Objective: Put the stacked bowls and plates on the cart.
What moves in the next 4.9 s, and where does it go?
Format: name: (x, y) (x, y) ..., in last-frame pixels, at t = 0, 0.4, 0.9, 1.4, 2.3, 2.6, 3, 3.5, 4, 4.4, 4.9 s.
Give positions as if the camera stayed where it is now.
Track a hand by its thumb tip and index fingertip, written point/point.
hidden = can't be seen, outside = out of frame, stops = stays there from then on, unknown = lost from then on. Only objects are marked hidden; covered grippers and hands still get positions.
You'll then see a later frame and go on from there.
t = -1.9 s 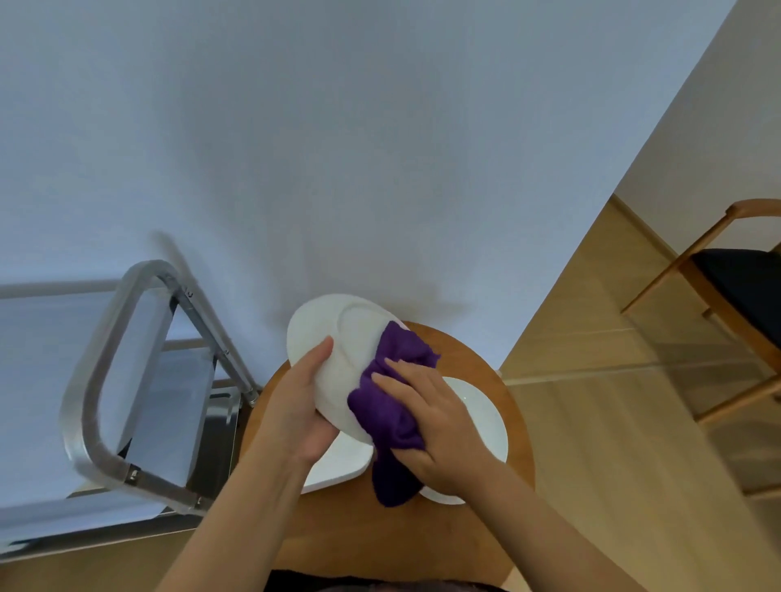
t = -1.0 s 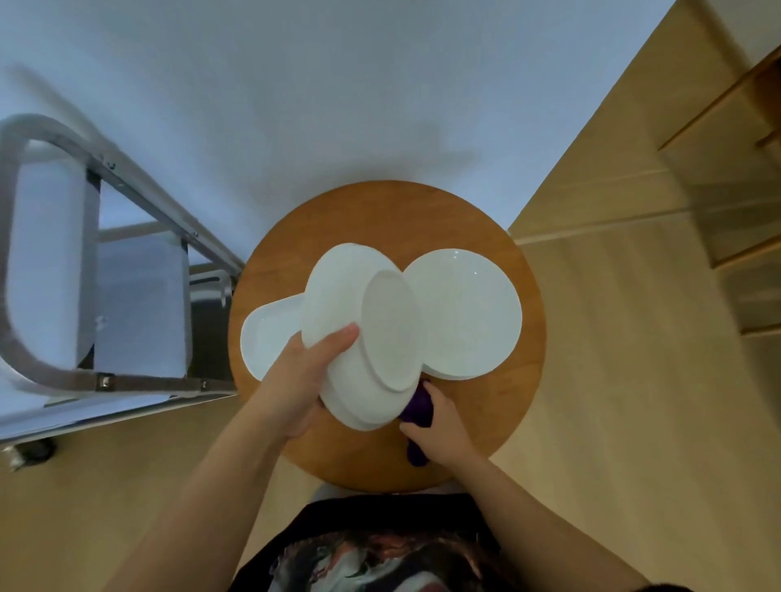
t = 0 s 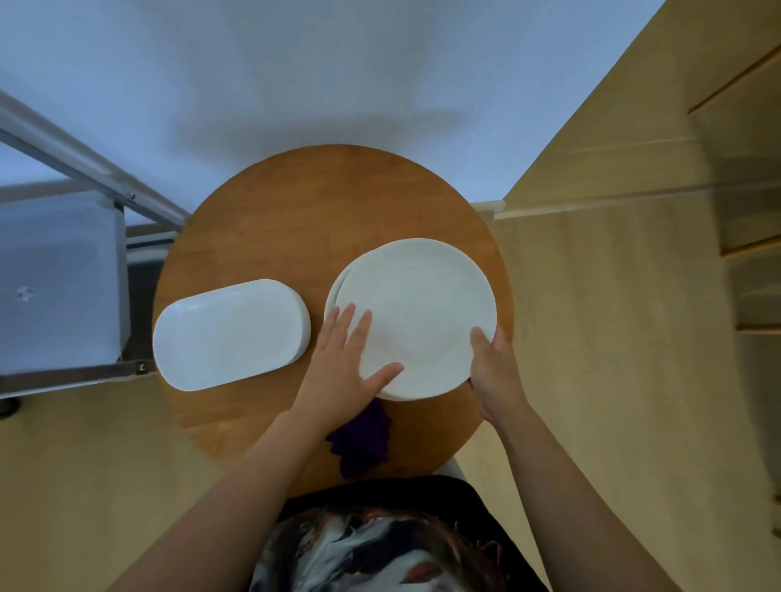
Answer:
white round plate: (416, 319) (403, 320) (402, 319) (399, 316) (28, 493) outside outside outside outside outside outside
stack of white round plates: (403, 323) (406, 314) (400, 309) (393, 313) outside outside outside outside outside outside outside
left hand: (398, 360)/(366, 302) (350, 320)/(324, 288) (338, 296)/(353, 297) (334, 297)/(354, 292) outside outside outside outside outside outside outside
right hand: (473, 322)/(468, 309) (468, 324)/(470, 357) (461, 287)/(442, 292) (466, 286)/(438, 285) (151, 383)/(105, 399) outside outside outside outside outside outside

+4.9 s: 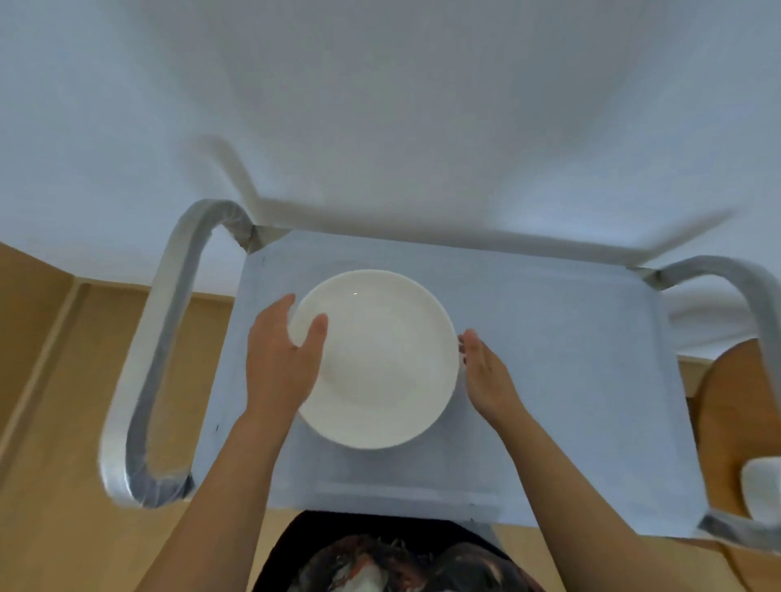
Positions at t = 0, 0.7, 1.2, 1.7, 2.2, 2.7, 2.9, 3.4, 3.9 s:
stack of white oblong dishes: (764, 488) (764, 488) (764, 488) (764, 488) (771, 496) outside outside outside outside
left hand: (318, 313)/(293, 296) outside outside outside outside/(745, 461) (772, 467)/(740, 462) outside/(757, 463) outside (750, 438)/(765, 451)
right hand: (468, 328)/(446, 344) outside outside outside outside outside outside outside outside

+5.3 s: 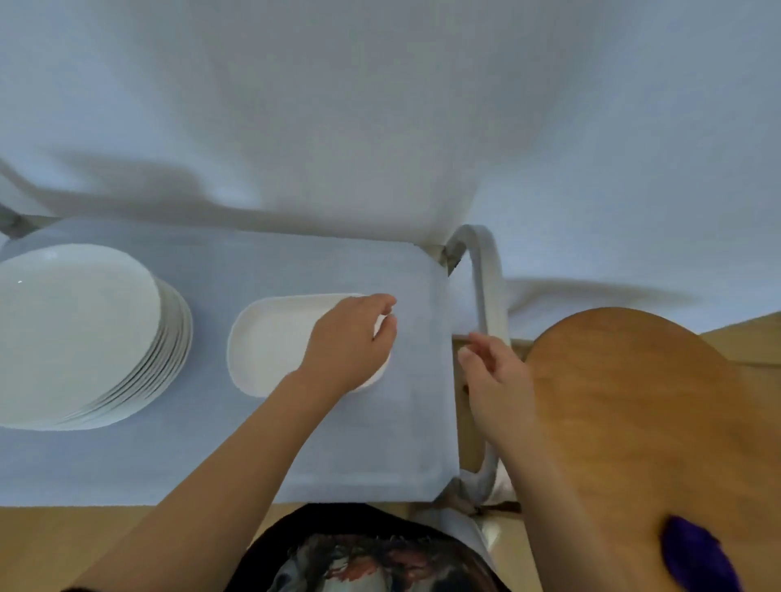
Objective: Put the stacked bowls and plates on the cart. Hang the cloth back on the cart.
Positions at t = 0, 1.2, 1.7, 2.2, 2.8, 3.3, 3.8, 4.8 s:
purple cloth: (698, 557) (689, 552) (754, 558) (720, 534) (706, 512) (756, 518) outside (777, 493)
left hand: (389, 309)/(392, 291) (700, 566)/(680, 544) (706, 551)/(679, 497) (740, 483)/(758, 519) (747, 514)/(710, 507) outside outside outside
right hand: (461, 344)/(463, 327) (693, 582)/(713, 555) (760, 530)/(758, 547) outside (720, 481)/(728, 452) outside outside outside

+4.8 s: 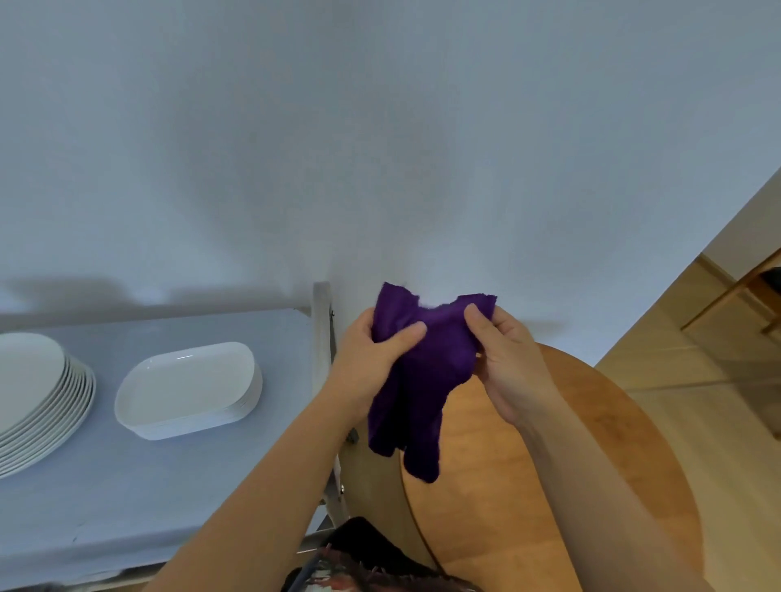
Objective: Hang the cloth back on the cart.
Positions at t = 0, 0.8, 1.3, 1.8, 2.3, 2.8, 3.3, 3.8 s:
purple cloth: (425, 370) (430, 351) (404, 383) (432, 401) (427, 371) (458, 372) (401, 379) (305, 365)
left hand: (423, 323)/(411, 304) (354, 280)/(362, 283) (365, 283)/(375, 282) (370, 334)/(424, 369) (366, 340)/(363, 342) (398, 352)/(359, 328) (361, 393)/(363, 392) (279, 394)/(291, 391)
right hand: (464, 301)/(445, 301) (505, 278)/(490, 277) (447, 381)/(398, 381) (447, 332)/(428, 330) (470, 336)/(462, 331) (508, 313)/(500, 308) (397, 303)/(402, 310) (260, 311)/(266, 308)

